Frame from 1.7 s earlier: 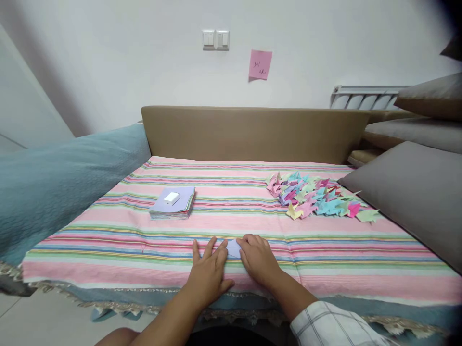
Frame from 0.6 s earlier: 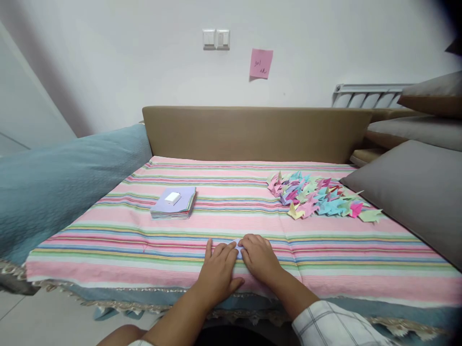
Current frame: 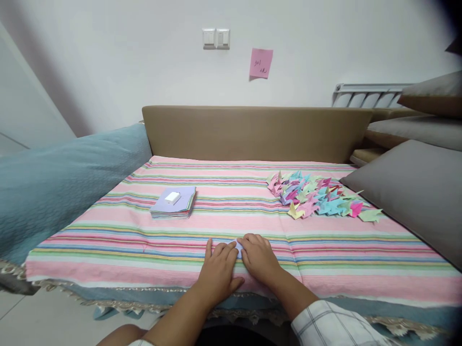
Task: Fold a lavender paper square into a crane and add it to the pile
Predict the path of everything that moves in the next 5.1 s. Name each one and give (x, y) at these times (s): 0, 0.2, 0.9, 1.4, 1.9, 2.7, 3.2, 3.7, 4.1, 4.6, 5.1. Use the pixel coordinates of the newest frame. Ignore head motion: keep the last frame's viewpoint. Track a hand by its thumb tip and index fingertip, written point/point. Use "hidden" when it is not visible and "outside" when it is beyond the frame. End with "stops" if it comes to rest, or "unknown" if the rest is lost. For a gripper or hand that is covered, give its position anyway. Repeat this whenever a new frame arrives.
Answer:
left hand: (243, 281)/(241, 254) (244, 281)/(241, 254) (243, 280)/(240, 254) (243, 280)/(240, 256) (243, 280)/(240, 256) (243, 280)/(240, 256) (243, 280)/(240, 255) (244, 281)/(241, 252) (236, 284)/(232, 251) (224, 276)/(218, 242) (232, 288)/(237, 256)
right hand: (244, 250)/(237, 241) (244, 250)/(238, 243) (245, 250)/(238, 244) (250, 249)/(245, 243) (268, 249)/(260, 243) (257, 259)/(252, 251) (254, 251)/(245, 244) (244, 251)/(237, 241) stops

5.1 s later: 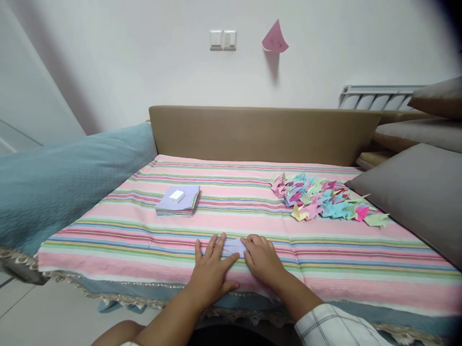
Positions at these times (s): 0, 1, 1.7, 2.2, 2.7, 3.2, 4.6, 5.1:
left hand: (234, 286)/(240, 255) (240, 274)/(244, 256) (240, 269)/(243, 258) (239, 255)/(238, 255) (238, 250)/(234, 254) (237, 250)/(234, 249) (234, 249)/(244, 249) (227, 252)/(235, 253)
right hand: (247, 252)/(240, 239) (244, 250)/(241, 239) (253, 252)/(249, 248) (249, 251)/(249, 253) (249, 248)/(250, 252) (247, 249)/(251, 251) (252, 254)/(244, 255) (258, 252)/(249, 255)

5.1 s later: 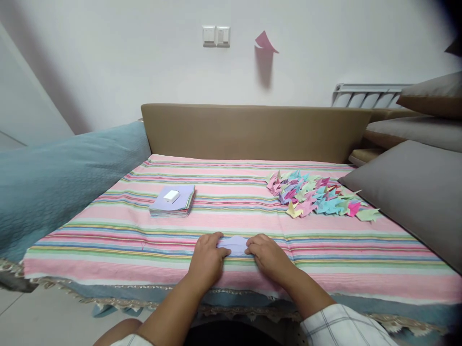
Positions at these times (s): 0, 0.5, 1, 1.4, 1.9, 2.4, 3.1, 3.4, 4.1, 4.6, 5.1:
left hand: (222, 252)/(231, 253) (233, 269)/(244, 253) (245, 270)/(242, 253) (233, 257)/(240, 251) (231, 255)/(237, 255) (233, 258)/(233, 258) (232, 254)/(231, 258) (230, 253)/(233, 252) (230, 258)/(240, 257) (230, 259)/(239, 257) (233, 252)/(231, 249)
right hand: (254, 251)/(244, 255) (256, 251)/(242, 246) (256, 250)/(246, 250) (251, 255)/(244, 251) (247, 256)/(244, 258) (242, 258)/(243, 258) (241, 251)/(242, 254) (242, 251)/(241, 249) (245, 245)/(238, 244) (238, 244)/(235, 243) (238, 245)/(237, 246)

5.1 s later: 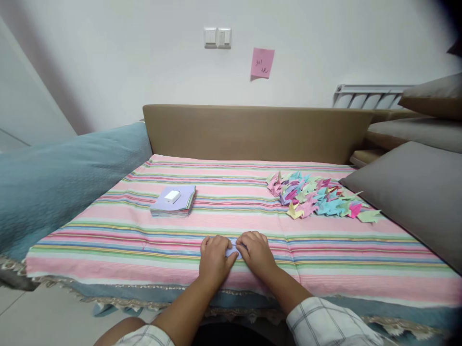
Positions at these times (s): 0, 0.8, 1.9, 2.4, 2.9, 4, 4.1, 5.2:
left hand: (234, 253)/(232, 249) (235, 253)/(235, 253) (223, 252)/(231, 254) (221, 252)/(225, 252) (232, 269)/(243, 257) (231, 262)/(241, 254) (233, 259)/(240, 252) (234, 250)/(237, 252)
right hand: (239, 245)/(238, 247) (242, 252)/(241, 253) (243, 255)/(239, 256) (245, 257)/(237, 255) (247, 256)/(239, 255) (246, 253)/(244, 253) (246, 253)/(244, 253) (250, 261)/(243, 257)

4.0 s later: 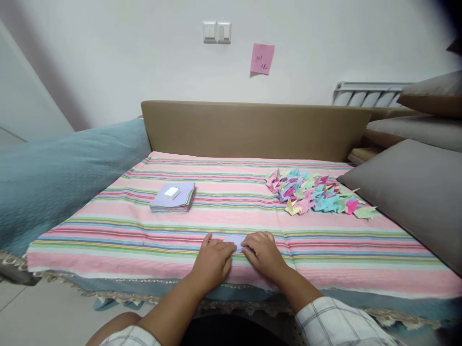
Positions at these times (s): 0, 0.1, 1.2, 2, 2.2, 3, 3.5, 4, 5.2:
left hand: (229, 257)/(239, 249) (231, 254)/(239, 247) (233, 245)/(236, 247) (232, 248)/(239, 248) (232, 252)/(240, 250) (221, 254)/(229, 254) (235, 262)/(243, 245) (225, 255)/(230, 245) (233, 264)/(240, 250)
right hand: (244, 248)/(242, 248) (244, 248)/(242, 248) (248, 256)/(241, 252) (249, 256)/(242, 250) (250, 254)/(245, 251) (245, 256)/(238, 250) (243, 256)/(238, 251) (246, 257)/(238, 252) (241, 240)/(238, 237)

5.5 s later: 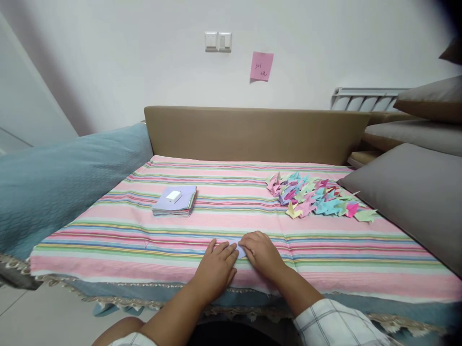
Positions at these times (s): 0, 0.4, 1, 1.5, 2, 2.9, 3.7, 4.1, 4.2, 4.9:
left hand: (236, 268)/(242, 252) (235, 269)/(242, 252) (235, 268)/(242, 253) (236, 261)/(234, 259) (236, 255)/(233, 257) (231, 251)/(238, 254) (235, 249)/(233, 248) (236, 249)/(237, 241) (236, 249)/(238, 240) (236, 249)/(238, 245)
right hand: (245, 245)/(239, 245) (245, 249)/(237, 243) (252, 252)/(247, 249) (244, 257)/(244, 255) (243, 254)/(244, 255) (247, 250)/(244, 248) (240, 242)/(237, 239) (241, 242)/(237, 242) (241, 243)/(237, 242) (245, 243)/(239, 244)

